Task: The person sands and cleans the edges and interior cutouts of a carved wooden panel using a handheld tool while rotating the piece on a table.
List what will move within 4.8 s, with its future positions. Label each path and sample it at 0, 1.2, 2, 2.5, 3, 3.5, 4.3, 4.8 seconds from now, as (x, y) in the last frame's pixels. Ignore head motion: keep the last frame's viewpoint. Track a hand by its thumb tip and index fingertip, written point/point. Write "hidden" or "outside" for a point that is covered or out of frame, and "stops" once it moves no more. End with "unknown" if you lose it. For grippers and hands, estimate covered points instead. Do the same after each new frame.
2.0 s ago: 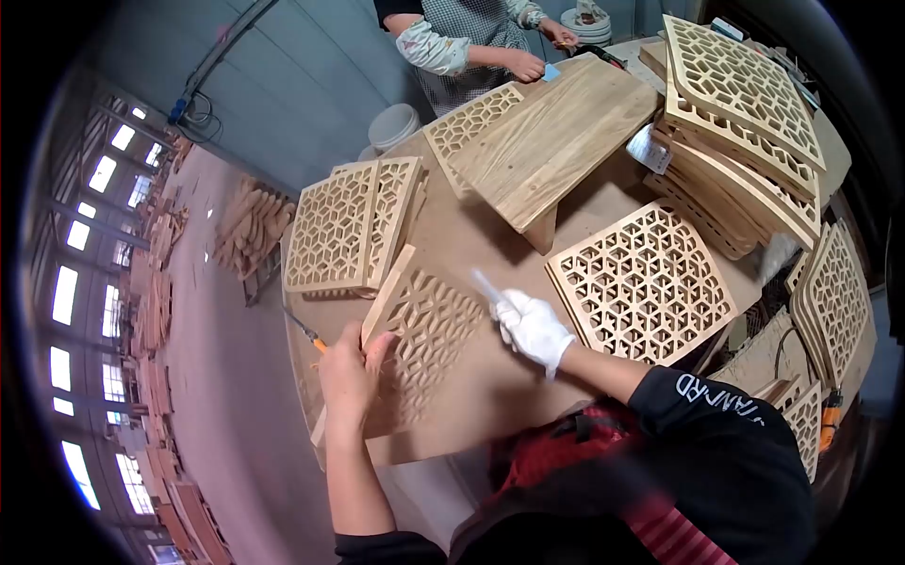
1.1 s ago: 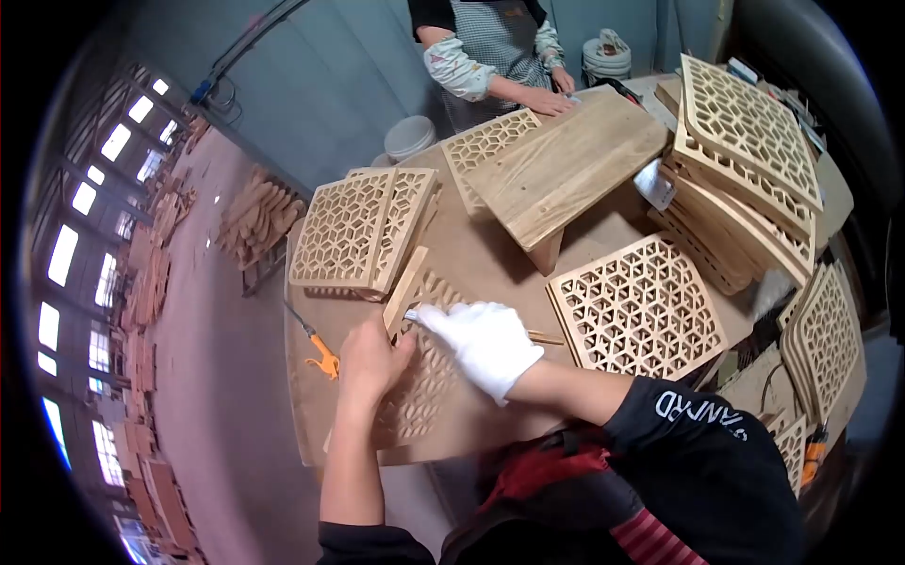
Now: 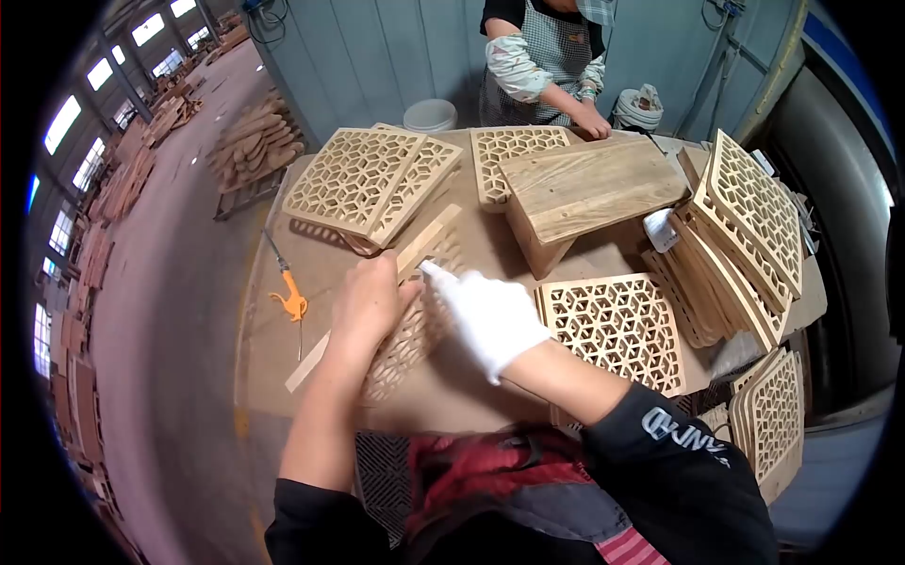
carved wooden lattice panel: (399, 322) (412, 321) (422, 313) (415, 312) (418, 316) (427, 325) (430, 310) (430, 327)
sandpaper-wrapped sanding stick: (434, 271) (437, 271) (501, 258) (484, 250) (482, 253) (470, 256) (461, 249) (454, 238)
left hand: (414, 288)/(392, 275) (420, 290)/(396, 273) (419, 288)/(397, 273) (418, 287)/(395, 274) (420, 291)/(397, 276) (433, 303)/(408, 289) stops
right hand: (451, 300)/(438, 268) (469, 322)/(453, 281) (519, 290)/(518, 271) (504, 279)/(489, 243) (502, 257)/(498, 256) (484, 268)/(488, 278) (471, 260)/(479, 269) (464, 256)/(474, 263)

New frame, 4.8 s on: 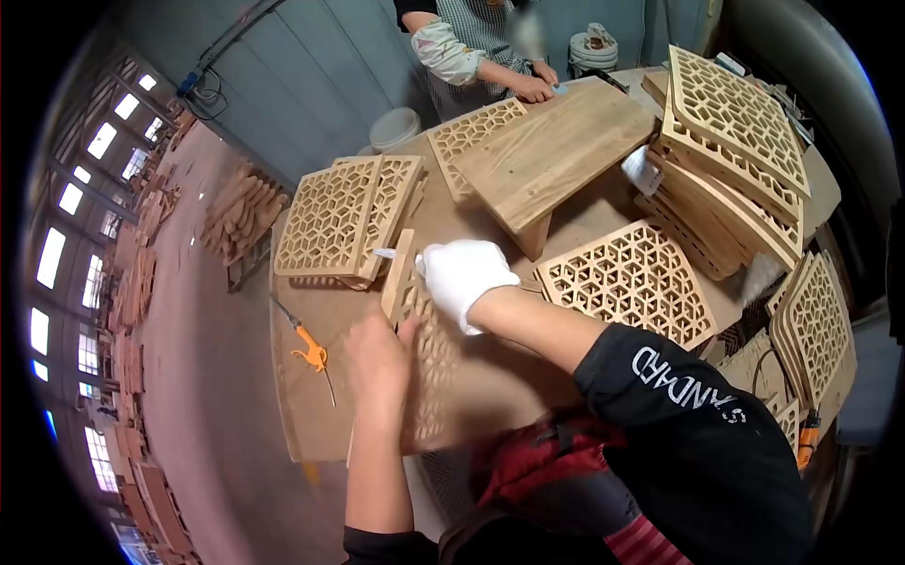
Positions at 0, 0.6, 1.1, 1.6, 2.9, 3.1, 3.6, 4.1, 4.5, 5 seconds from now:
carved wooden lattice panel: (420, 353) (426, 350) (424, 350) (399, 351) (413, 348) (408, 347) (415, 347) (412, 352) stops
sandpaper-wrapped sanding stick: (417, 260) (434, 263) (421, 265) (485, 301) (417, 279) (436, 285) (430, 281) (418, 283) (416, 284) (438, 300)
left hand: (414, 322)/(385, 323) (418, 325)/(388, 324) (418, 328)/(389, 329) (391, 333)/(362, 324) (404, 316)/(383, 296) (400, 315)/(381, 296) (409, 317)/(386, 301) stops
right hand: (431, 276)/(446, 277) (446, 274)/(457, 281) (433, 276)/(443, 276) (500, 312)/(514, 322) (427, 290)/(435, 292) (442, 289)/(449, 296) (442, 292)/(449, 296) (438, 291)/(445, 294) (427, 294)/(440, 300) (439, 299)/(436, 304)

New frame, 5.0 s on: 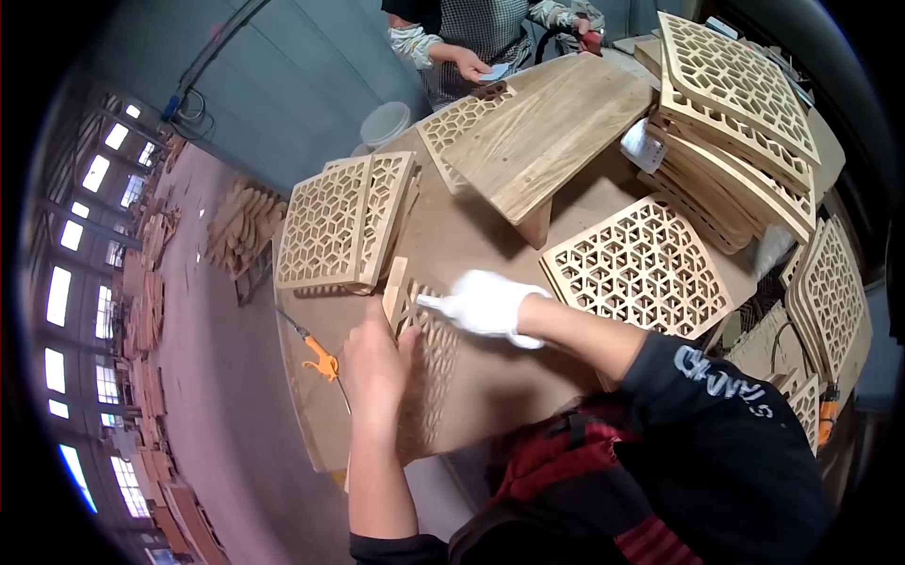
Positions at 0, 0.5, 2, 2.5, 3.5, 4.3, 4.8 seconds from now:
sandpaper-wrapped sanding stick: (440, 304) (442, 296) (448, 306) (433, 301) (446, 310) (459, 317) (452, 304)
right hand: (440, 304)/(438, 307) (450, 304)/(455, 305) (458, 313)/(465, 314) (445, 309)/(453, 313) (456, 316)/(465, 323) (480, 331)/(485, 335) (464, 313)/(471, 315)

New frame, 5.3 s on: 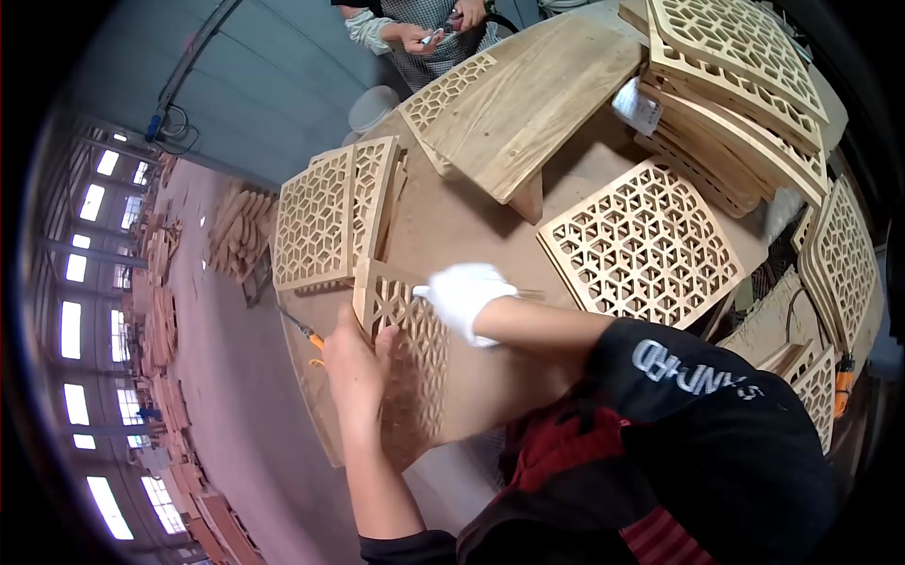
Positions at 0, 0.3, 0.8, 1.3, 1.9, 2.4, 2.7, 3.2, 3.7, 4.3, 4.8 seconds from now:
carved wooden lattice panel: (400, 360) (392, 358) (395, 354) (395, 355) (390, 356) (385, 356) (373, 357) stops
sandpaper-wrapped sanding stick: (424, 291) (429, 294) (430, 290) (415, 290) (423, 295) (418, 293) (421, 297) (416, 292) (400, 294) (449, 297) (422, 303)
left hand: (389, 330)/(364, 321) (376, 333)/(354, 314) (382, 328)/(359, 313) (381, 326)/(358, 310) (376, 328)/(355, 314) (374, 327)/(350, 316) (365, 327)/(344, 314) (368, 327)/(341, 317) (364, 327)/(338, 313) (364, 324)/(341, 313) (370, 327)/(344, 317)
right hand: (439, 301)/(446, 302) (451, 313)/(448, 303) (445, 299)/(438, 297) (438, 304)/(439, 301) (432, 307)/(441, 307) (432, 303)/(441, 305) (429, 300)/(419, 297) (406, 296)/(440, 298) (400, 296)/(420, 299) (461, 306)/(482, 313) (431, 305)/(421, 303)

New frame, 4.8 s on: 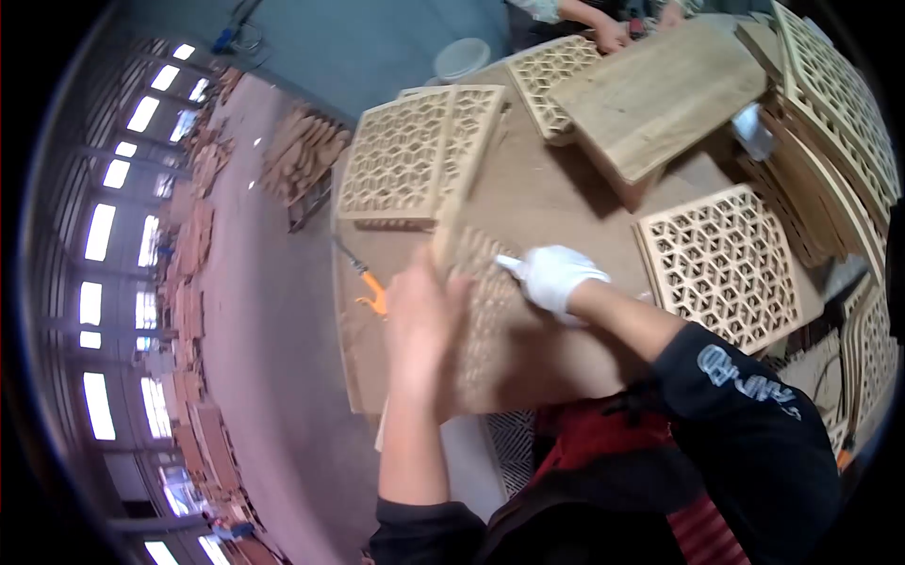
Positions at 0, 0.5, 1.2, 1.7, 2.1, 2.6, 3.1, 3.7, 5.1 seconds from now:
sandpaper-wrapped sanding stick: (515, 266) (522, 265) (509, 256) (524, 265) (525, 266) (516, 253) (571, 281) (510, 256) (529, 258)
left hand: (468, 281)/(439, 263) (462, 277)/(435, 258) (464, 281)/(438, 265) (464, 279)/(438, 262) (465, 280)/(441, 259) (466, 278)/(439, 260) (449, 268)/(431, 243) (463, 272)/(442, 252) (465, 271)/(442, 256)
right hand: (527, 270)/(511, 265) (531, 265)/(518, 263) (509, 258)/(522, 265) (542, 267)/(523, 265) (530, 269)/(522, 269) (520, 258)/(524, 262) (593, 297)/(585, 299) (524, 263)/(526, 268) (538, 262)/(540, 269)

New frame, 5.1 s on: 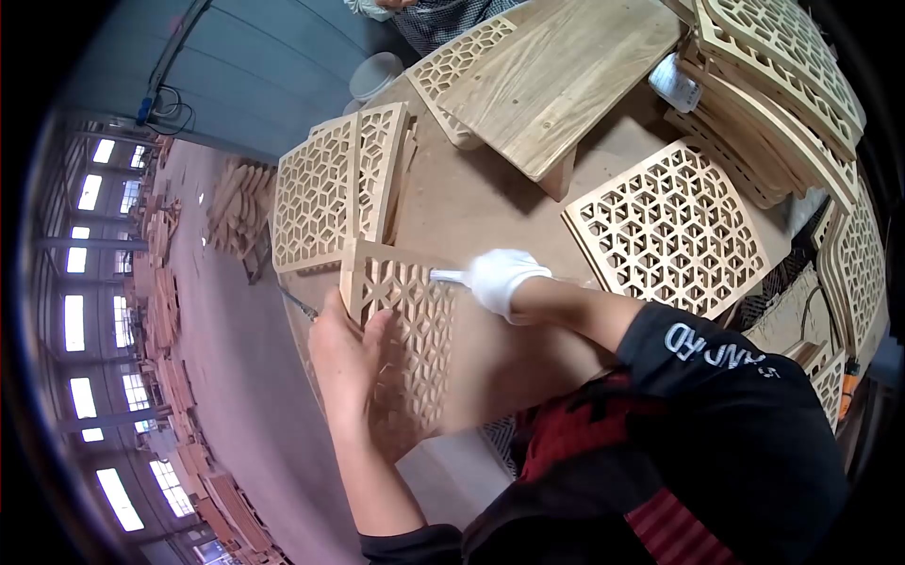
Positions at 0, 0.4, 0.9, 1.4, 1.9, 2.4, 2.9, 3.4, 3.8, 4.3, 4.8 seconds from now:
sandpaper-wrapped sanding stick: (455, 277) (455, 277) (442, 276) (460, 282) (480, 288) (468, 288) (456, 284) hidden hidden hidden (454, 287)
right hand: (464, 280)/(470, 284) (453, 277)/(465, 282) (445, 283)/(465, 283) (434, 287)/(453, 289) (507, 298)/(507, 302) (475, 295)/(481, 297) (467, 288)/(473, 292) (455, 286)/(458, 289) (447, 282)/(453, 286) (443, 284)/(453, 289) (474, 297)/(477, 301)

